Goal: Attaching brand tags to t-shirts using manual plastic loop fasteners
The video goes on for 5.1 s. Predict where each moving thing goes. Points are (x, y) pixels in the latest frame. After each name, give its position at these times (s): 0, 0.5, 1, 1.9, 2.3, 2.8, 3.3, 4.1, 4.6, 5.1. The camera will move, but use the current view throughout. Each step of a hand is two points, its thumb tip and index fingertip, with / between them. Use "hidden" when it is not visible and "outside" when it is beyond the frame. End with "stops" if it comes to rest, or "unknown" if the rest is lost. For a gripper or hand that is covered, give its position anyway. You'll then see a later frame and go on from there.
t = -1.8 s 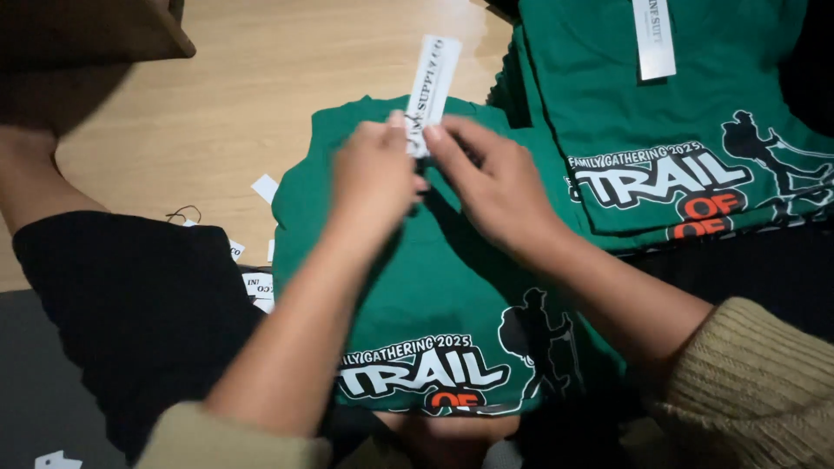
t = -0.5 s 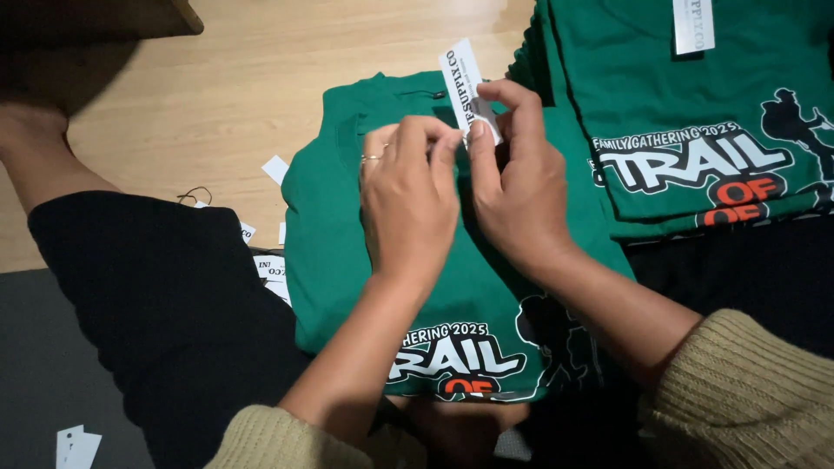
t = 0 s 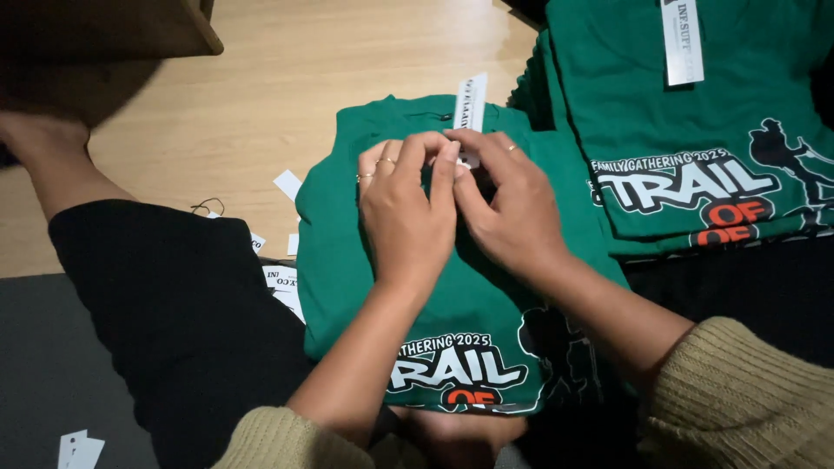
white brand hang tag: (469, 117) (453, 149) (475, 119) (470, 117) (468, 118) (466, 118) (470, 121) (462, 160) (407, 206) (402, 216)
black string loop fastener: hidden (421, 166) (456, 157) (465, 168) (471, 170) (473, 170) (467, 168) (487, 159) (447, 181) (466, 154)
left hand: (454, 147)/(444, 154) (356, 147)/(356, 149) (444, 157)/(450, 135) (453, 163)/(448, 168) (460, 170)/(458, 173) (463, 172)/(461, 177) (460, 167)/(461, 165) (469, 156)/(455, 165) (414, 200)/(416, 186) (461, 149)/(456, 132)
right hand: (457, 171)/(445, 137) (450, 177)/(458, 185) (460, 158)/(463, 153) (475, 174)/(472, 118) (490, 177)/(469, 119) (492, 178)/(466, 118) (488, 179)/(472, 119) (511, 150)/(498, 125) (490, 164)/(463, 155) (474, 160)/(470, 137)

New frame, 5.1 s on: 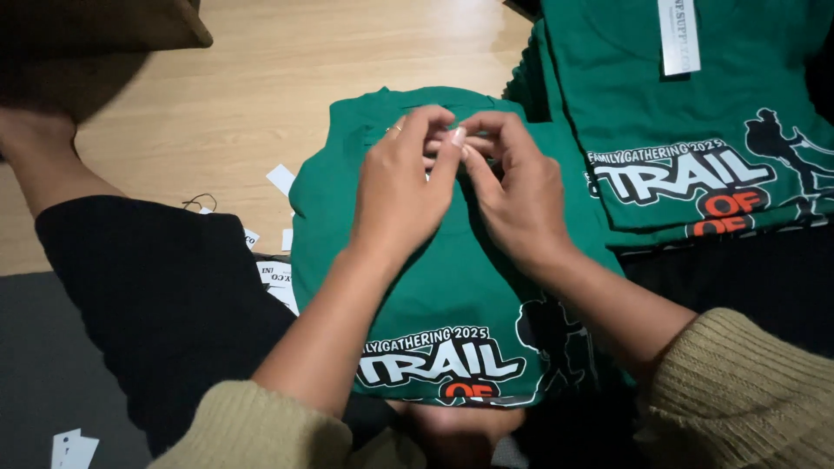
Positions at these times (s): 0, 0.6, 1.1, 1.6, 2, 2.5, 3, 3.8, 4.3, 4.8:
black string loop fastener: (461, 143) (451, 147) (442, 175) (428, 158) (429, 147) (433, 148) (445, 145) stops
left hand: (457, 138)/(451, 121) (461, 151)/(455, 124) (440, 147)/(440, 147) (412, 139)/(406, 150) (417, 143)/(414, 147) (422, 147)/(420, 153) (424, 153)/(424, 156) (431, 152)/(424, 153) (432, 155)/(426, 154) (427, 149)/(427, 155)
right hand: (469, 150)/(466, 126) (466, 149)/(468, 131) (457, 153)/(458, 125) (438, 147)/(436, 140) (443, 150)/(442, 142) (442, 149)/(443, 140) (458, 152)/(456, 138) (443, 148)/(443, 145) (452, 144)/(448, 139) (449, 153)/(446, 145)

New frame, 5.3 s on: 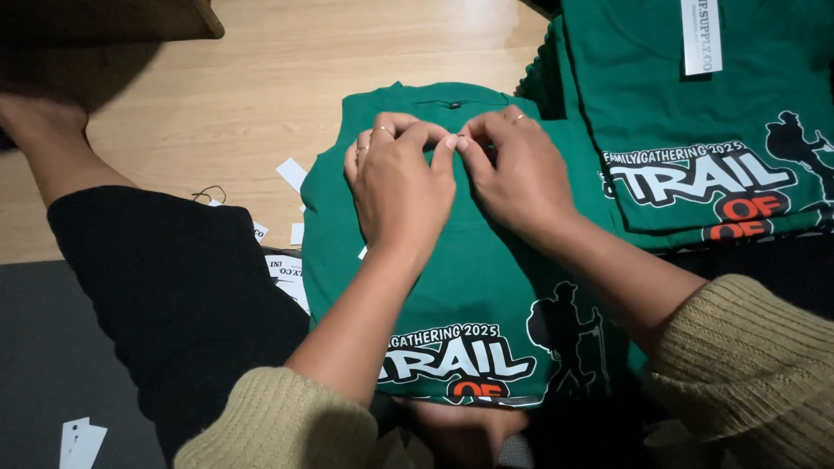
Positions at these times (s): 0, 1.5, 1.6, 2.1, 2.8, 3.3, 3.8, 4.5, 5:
white brand hang tag: hidden hidden hidden (421, 198) (441, 192) (457, 189) stops
black string loop fastener: (457, 137) (472, 134) (483, 130) (492, 146) (465, 154) (446, 148) stops
left hand: (446, 144)/(445, 142) (447, 149)/(445, 151) (445, 149)/(443, 152) (446, 123)/(449, 142) (454, 179)/(447, 145) (477, 161)/(442, 142) (472, 157)/(436, 139) stops
right hand: (463, 145)/(466, 145) (494, 129)/(495, 129) (520, 114)/(515, 116) (572, 104)/(567, 101) (494, 167)/(486, 159) (489, 183)/(492, 176) (465, 217)/(494, 174) (450, 217)/(493, 183) (456, 193)/(494, 198)

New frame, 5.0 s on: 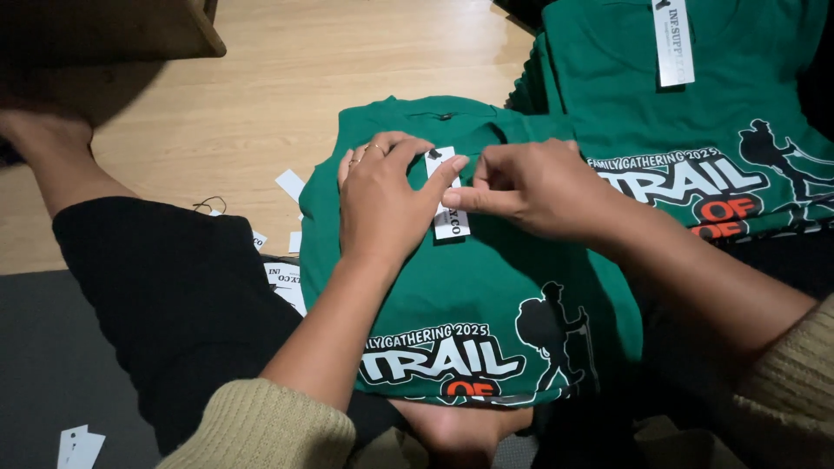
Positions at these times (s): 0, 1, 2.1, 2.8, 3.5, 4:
left hand: (462, 162)/(429, 151) (443, 154)/(430, 154) (444, 150)/(427, 152) (446, 150)/(427, 153) stops
right hand: (448, 200)/(485, 204) (452, 241)/(510, 229) (471, 238)/(470, 202) (468, 206)/(478, 227) (463, 235)/(483, 234) (474, 232)/(479, 196)

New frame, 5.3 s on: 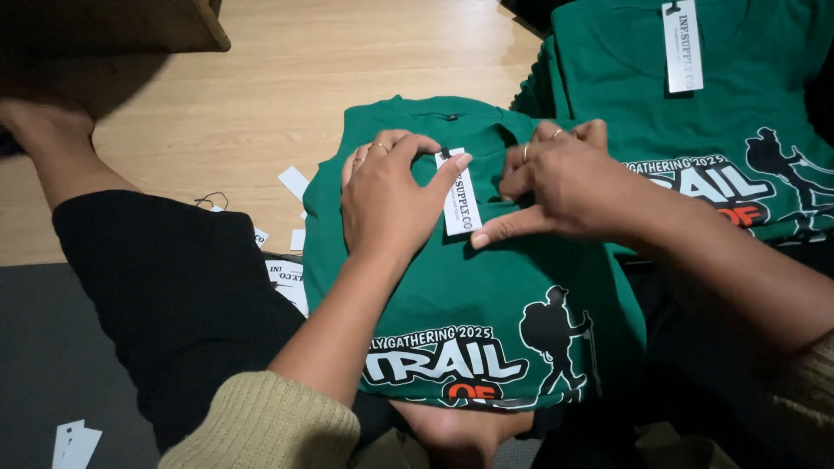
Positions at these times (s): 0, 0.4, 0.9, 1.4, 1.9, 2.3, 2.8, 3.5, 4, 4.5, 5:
left hand: (462, 155)/(436, 149) (423, 131)/(409, 109) (457, 156)/(439, 156) (423, 140)/(417, 136) (414, 130)/(416, 127) (439, 137)/(424, 142) (404, 128)/(415, 138) (393, 114)/(402, 126) (439, 127)/(426, 125) (431, 125)/(428, 151) (426, 129)/(427, 147)
right hand: (479, 247)/(526, 217) (499, 239)/(495, 164) (470, 190)/(477, 149) (468, 129)/(463, 129) (472, 133)/(474, 134) (465, 141)/(478, 147) (470, 140)/(479, 150) (467, 139)/(480, 147) (471, 129)/(483, 154) (470, 134)/(482, 152) (466, 141)/(485, 154)

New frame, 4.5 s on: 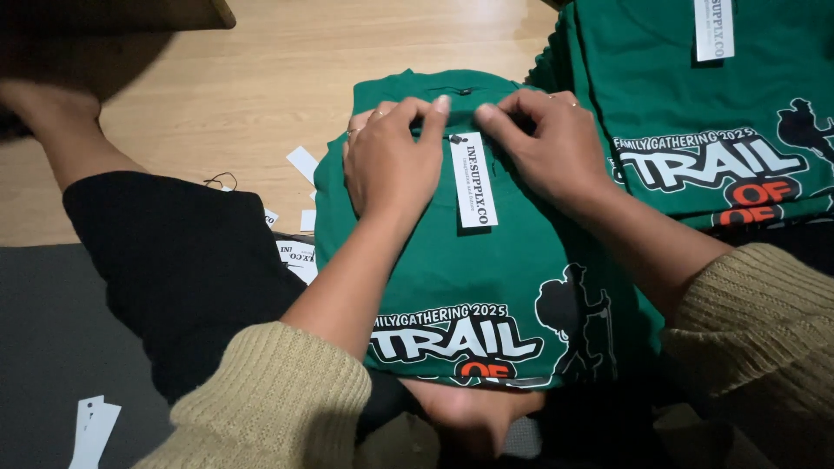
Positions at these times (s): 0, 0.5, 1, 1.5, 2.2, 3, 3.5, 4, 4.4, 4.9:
white brand hang tag: (474, 180) (474, 180) (474, 180) (474, 180) (474, 180) (474, 180) (482, 176) (484, 175) (483, 169) (476, 162)
black string loop fastener: (456, 138) (456, 138) (456, 138) (456, 138) (456, 138) (456, 138) (459, 131) (460, 132) (459, 125) (453, 118)
left hand: (441, 101)/(438, 129) (435, 105)/(437, 125) (414, 124)/(409, 99) (418, 129)/(405, 110) (366, 165)/(340, 144) (358, 181)/(295, 151) (355, 188)/(300, 167) (341, 174)/(282, 154) (335, 125)/(314, 105) (313, 93)/(297, 102)
right hand: (481, 110)/(494, 129) (477, 118)/(496, 131) (546, 114)/(543, 108) (523, 140)/(520, 108) (592, 185)/(581, 151) (590, 187)/(602, 161) (584, 190)/(606, 193) (592, 195)/(601, 179) (572, 150)/(582, 122) (590, 102)/(602, 87)

